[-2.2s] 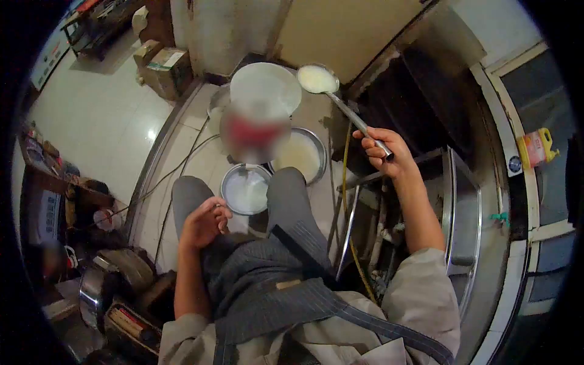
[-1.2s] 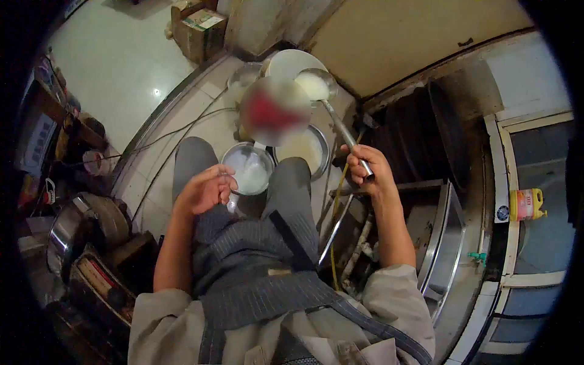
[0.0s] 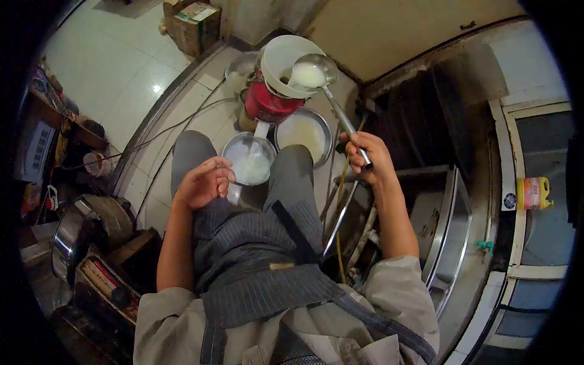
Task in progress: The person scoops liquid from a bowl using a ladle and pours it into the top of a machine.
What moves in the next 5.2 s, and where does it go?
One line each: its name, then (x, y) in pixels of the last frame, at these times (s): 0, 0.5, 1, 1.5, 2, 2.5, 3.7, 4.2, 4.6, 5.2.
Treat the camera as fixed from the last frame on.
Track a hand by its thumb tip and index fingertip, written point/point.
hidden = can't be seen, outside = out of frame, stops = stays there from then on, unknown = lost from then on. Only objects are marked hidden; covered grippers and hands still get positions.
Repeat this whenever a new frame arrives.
long-handled steel ladle: (328, 95) (329, 96) (329, 93) (331, 92) (331, 88) (335, 89) (337, 137) (320, 151) (317, 153) (340, 145)
left hand: (212, 162)/(229, 164) (212, 161)/(230, 163) (213, 160)/(230, 162) (212, 160)/(229, 162) (212, 159)/(229, 162) (213, 159)/(230, 163) (228, 155)/(244, 160) (232, 152)/(250, 156) (233, 152)/(251, 157) (236, 156)/(252, 161)
right hand: (354, 133)/(344, 138) (354, 134)/(344, 137) (353, 132)/(345, 134) (352, 131)/(345, 134) (349, 130)/(346, 137) (345, 134)/(345, 140) (326, 163)/(328, 163) (311, 171)/(311, 173) (314, 173)/(314, 177) (347, 172)/(342, 174)

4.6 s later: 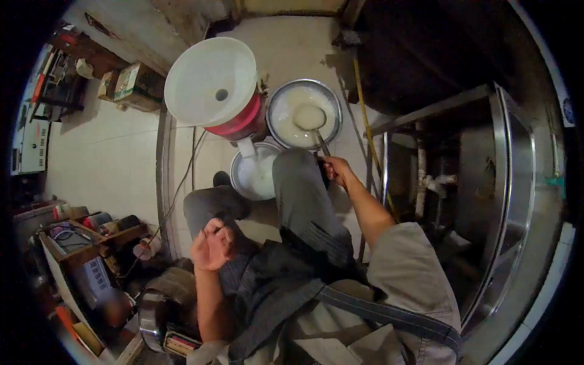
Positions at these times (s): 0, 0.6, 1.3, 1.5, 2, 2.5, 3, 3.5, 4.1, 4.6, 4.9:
long-handled steel ladle: (318, 133) (320, 130) (273, 78) (235, 95) (212, 133) (215, 135) (215, 139) (216, 138) (219, 135) (218, 132) (218, 128)
left hand: (199, 230)/(218, 222) (200, 238)/(218, 231) (198, 244)/(213, 238) (196, 243)/(214, 236) stops
right hand: (325, 157)/(327, 162) (346, 160)/(344, 164) (367, 118)/(348, 133) (329, 126)/(312, 142) (283, 168)/(278, 173) (282, 173)/(279, 175) stops

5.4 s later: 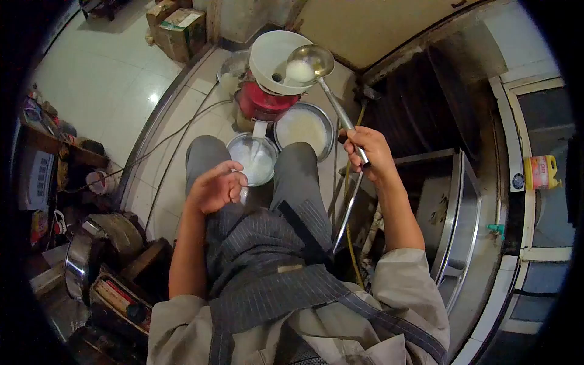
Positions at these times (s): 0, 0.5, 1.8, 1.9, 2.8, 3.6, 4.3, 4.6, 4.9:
long-handled steel ladle: (325, 87) (327, 87) (354, 90) (355, 101) (312, 155) (344, 137) (382, 88) (357, 72) (324, 80)
left hand: (221, 166)/(240, 167) (220, 166)/(240, 167) (226, 163)/(244, 167) (227, 162)/(245, 166) (231, 161)/(246, 163) (227, 163)/(242, 166) (227, 166)/(244, 168) (223, 166)/(241, 166) (220, 167)/(239, 166)
right hand: (350, 131)/(346, 137) (348, 132)/(344, 138) (344, 155)/(345, 149) (340, 154)/(341, 153) (310, 172)/(309, 175) (352, 164)/(348, 166) (407, 120)/(395, 123) (395, 108)/(379, 112) (369, 116)/(354, 123)

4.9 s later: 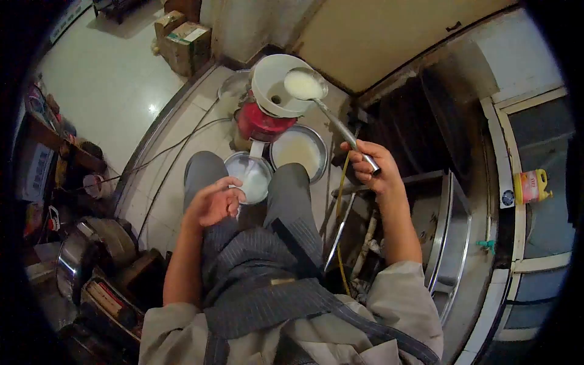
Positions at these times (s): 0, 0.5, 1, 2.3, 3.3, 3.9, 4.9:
right hand: (362, 140)/(348, 146) (353, 150)/(341, 154) (352, 151)/(341, 156) (353, 155)/(345, 159) (349, 154)/(342, 158) (345, 155)/(344, 164) (335, 178)/(338, 166)

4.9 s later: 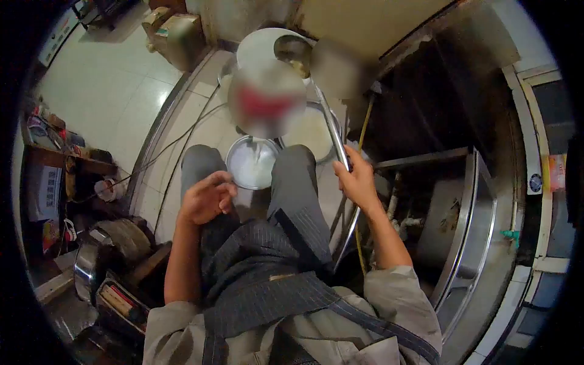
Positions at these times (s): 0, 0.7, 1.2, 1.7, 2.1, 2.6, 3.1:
long-handled steel ladle: (317, 89) (339, 133) (321, 141) (324, 138) (343, 132) (370, 93) (325, 74)
left hand: (210, 177)/(229, 176) (212, 170)/(231, 173) (205, 178)/(218, 170) (210, 176)/(226, 170) (214, 173)/(234, 172) (214, 176)/(231, 172) (206, 176)/(227, 174)
right hand: (336, 164)/(340, 148) (332, 164)/(335, 163) (319, 157)/(319, 162) (328, 164)/(325, 166) (355, 159)/(350, 162) (401, 131)/(389, 136) (379, 115)/(362, 123)

